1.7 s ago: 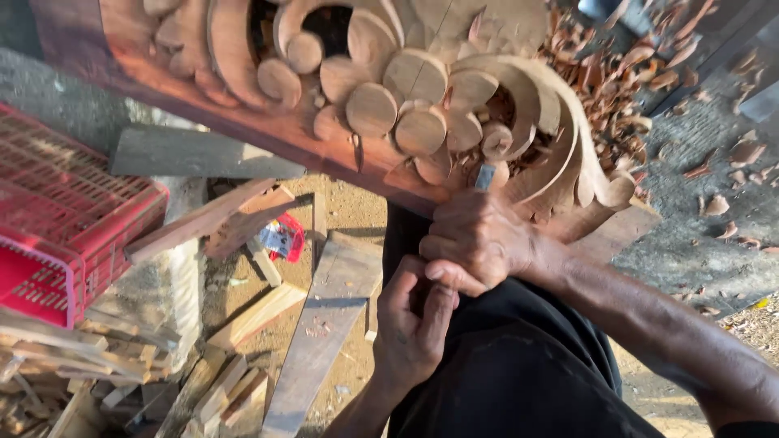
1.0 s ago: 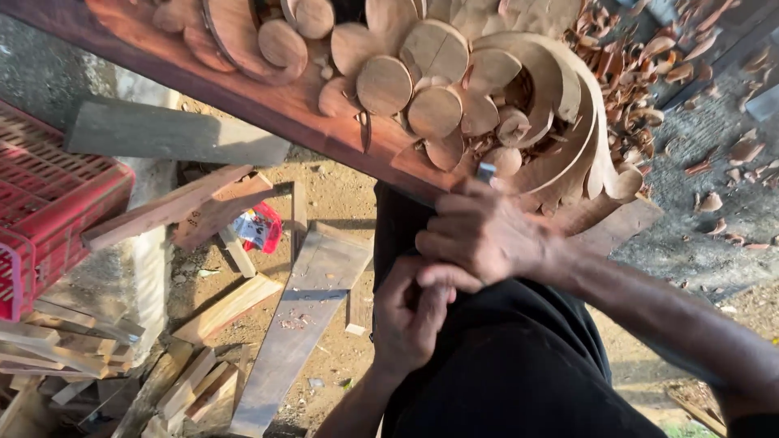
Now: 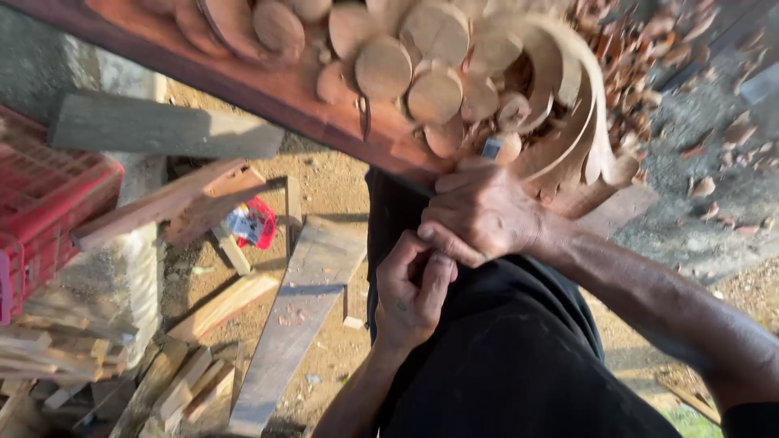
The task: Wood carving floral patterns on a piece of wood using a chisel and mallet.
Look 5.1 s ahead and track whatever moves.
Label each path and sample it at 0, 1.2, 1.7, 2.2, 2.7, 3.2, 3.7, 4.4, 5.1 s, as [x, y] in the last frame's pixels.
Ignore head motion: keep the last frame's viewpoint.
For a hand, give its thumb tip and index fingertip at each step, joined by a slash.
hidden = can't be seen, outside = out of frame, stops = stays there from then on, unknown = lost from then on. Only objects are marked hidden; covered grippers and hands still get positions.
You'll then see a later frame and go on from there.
wooden-handled chisel: [458, 215] [476, 295] [462, 279] [454, 251] [456, 249] [459, 251] [453, 248] [454, 249] [454, 236]
left hand: [446, 250]/[446, 253] [455, 323]/[469, 293] [456, 329]/[463, 304] [446, 295]/[443, 266] [457, 282]/[458, 271] [461, 284]/[461, 276] [459, 281]/[458, 275] [457, 279]/[457, 268] [458, 273]/[457, 263]
right hand: [425, 232]/[454, 228] [439, 282]/[450, 264] [412, 270]/[437, 249] [420, 275]/[440, 254] [425, 272]/[453, 259] [432, 270]/[450, 260] [428, 260]/[453, 254] [431, 256]/[452, 253] [430, 249]/[455, 247]

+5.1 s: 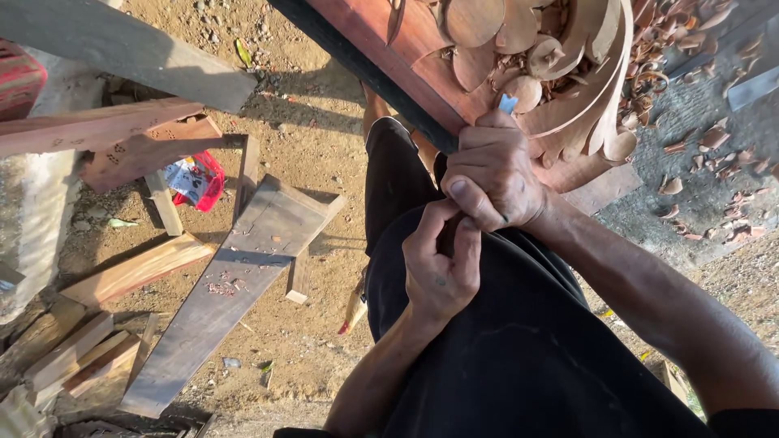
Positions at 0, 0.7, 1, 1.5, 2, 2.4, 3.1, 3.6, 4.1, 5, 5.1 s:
wooden-handled chisel: [475, 179] [477, 179] [482, 174] [491, 160] [478, 179] [476, 174] [474, 179] [520, 42] [561, 183] stops
left hand: [470, 221]/[469, 212] [472, 223]/[471, 215] [476, 211]/[474, 204] [482, 208]/[484, 197] [472, 218]/[474, 216] [467, 217]/[469, 207] [421, 206]/[440, 178] [493, 77]/[500, 31] [556, 221]/[557, 217] [565, 232]/[563, 216] [562, 226]/[557, 207]
right hand: [450, 186]/[472, 192] [452, 187]/[467, 193] [462, 181]/[472, 190] [478, 165]/[482, 174] [457, 188]/[469, 189] [459, 185]/[467, 184] [473, 187]/[473, 141] [601, 176]/[646, 148] [538, 201]/[530, 166] [552, 187]/[537, 187] [556, 185]/[539, 190]

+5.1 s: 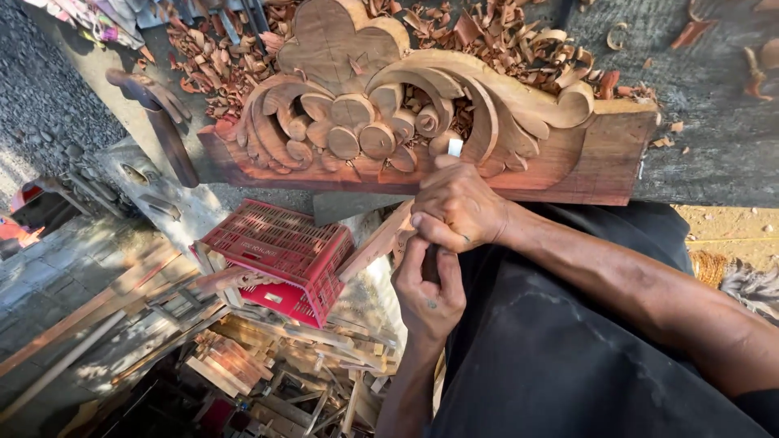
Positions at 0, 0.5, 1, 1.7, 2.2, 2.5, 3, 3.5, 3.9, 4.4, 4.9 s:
wooden-handled chisel: [441, 217] [447, 218] [443, 229] [440, 231] [444, 214] [442, 198] [456, 219] [413, 197] [343, 174] [408, 201] [432, 248]
left hand: [446, 247]/[442, 234] [452, 248]/[446, 232] [446, 258]/[448, 246] [447, 257]/[449, 245] [454, 245]/[458, 239] [451, 232]/[454, 226] [455, 259]/[460, 248] [278, 129]/[252, 97] [282, 131]/[254, 97] [285, 128]/[255, 92] [281, 129]/[248, 92]
right hand: [419, 227]/[440, 224] [429, 226]/[453, 223] [423, 238]/[445, 233] [425, 241]/[449, 232] [431, 224]/[456, 218] [430, 216]/[455, 209] [436, 232]/[459, 226] [407, 161]/[425, 93] [332, 165]/[319, 111] [404, 170]/[442, 114] [416, 227]/[409, 196]

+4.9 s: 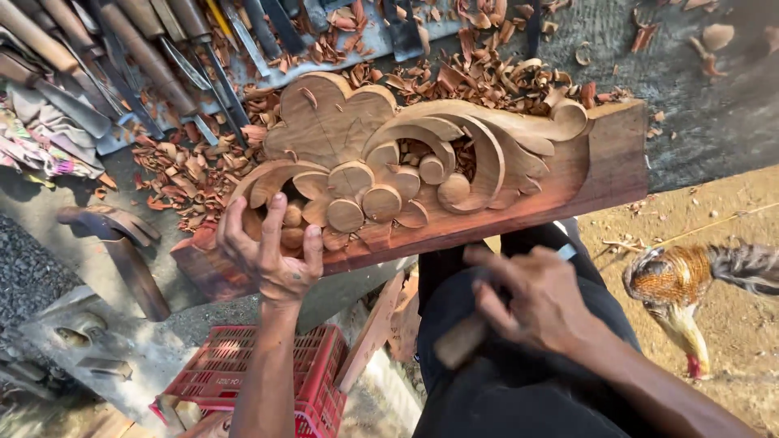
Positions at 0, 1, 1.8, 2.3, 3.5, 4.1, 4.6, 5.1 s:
wooden-handled chisel: [504, 308] [419, 269] [426, 258] [431, 255] [446, 240] [449, 249] [457, 235] [451, 232]
left hand: [312, 227]/[278, 199] [406, 303]/[411, 274] [410, 291]/[413, 261] [419, 284]/[419, 258] [436, 274]/[435, 254] [437, 278]/[433, 255] [445, 270]/[444, 246] [438, 264]/[435, 245]
right hand: [476, 292]/[464, 260] [395, 273]/[395, 255] [409, 258]/[420, 257] [414, 251]/[430, 253] [428, 244]/[447, 247] [435, 253]/[449, 250] [439, 238]/[458, 239] [434, 239]/[452, 236]

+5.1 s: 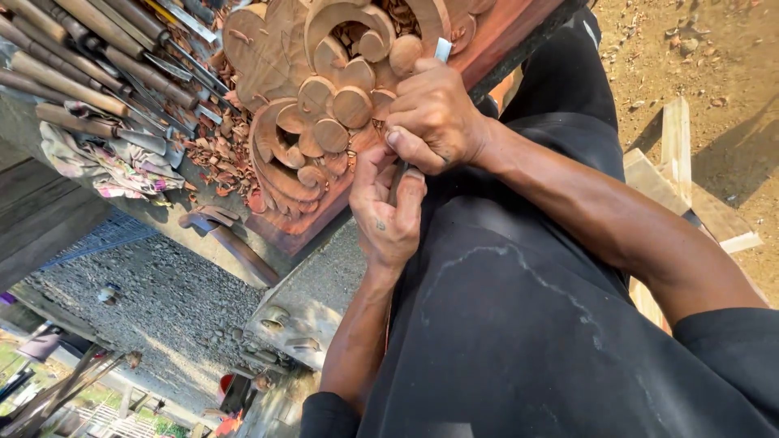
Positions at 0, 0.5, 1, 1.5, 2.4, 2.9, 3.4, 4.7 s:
wooden-handled chisel: [416, 129] [480, 124] [441, 185] [438, 171] outside outside [523, 80] [550, 50]
carved floral wooden panel: [325, 105] [325, 105] [325, 105] [325, 105] [325, 105] [325, 105] [325, 105] [316, 87]
left hand: [412, 170]/[403, 149] [264, 173]/[246, 166] [281, 162]/[249, 154] [281, 169]/[248, 160] [323, 196]/[291, 184] [361, 159]/[318, 151] [354, 150]/[303, 136] [216, 179]/[202, 171]
right hand: [395, 142]/[421, 134] [455, 106]/[439, 32] [432, 169]/[406, 138] [411, 145]/[420, 140] outside outside [487, 52]/[513, 44] outside

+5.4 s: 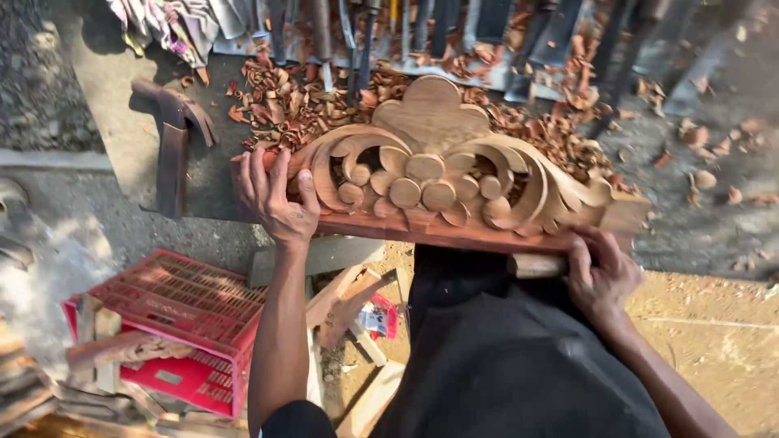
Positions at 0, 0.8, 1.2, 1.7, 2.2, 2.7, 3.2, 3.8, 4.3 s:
wooden-handled chisel: [572, 265] [571, 234] [532, 244] [472, 250] [450, 262] [459, 256] [464, 246] stops
carved floral wooden panel: [424, 175] [420, 170] [426, 165] [428, 166] [405, 164] stops
left hand: [304, 169]/[288, 149] [300, 175]/[280, 156] [301, 172]/[284, 151] [308, 170]/[289, 147] [403, 258]/[411, 249] [470, 285]/[451, 267] [473, 270]/[470, 268] [471, 267]/[470, 263] [471, 263]/[468, 261]
right hand: [581, 235]/[581, 225] [593, 203]/[574, 207] [538, 223]/[540, 188] [474, 234]/[476, 201] [437, 264]/[437, 236] [443, 266]/[453, 261] [450, 256]/[463, 251] [450, 252]/[468, 249] [456, 249]/[468, 248]

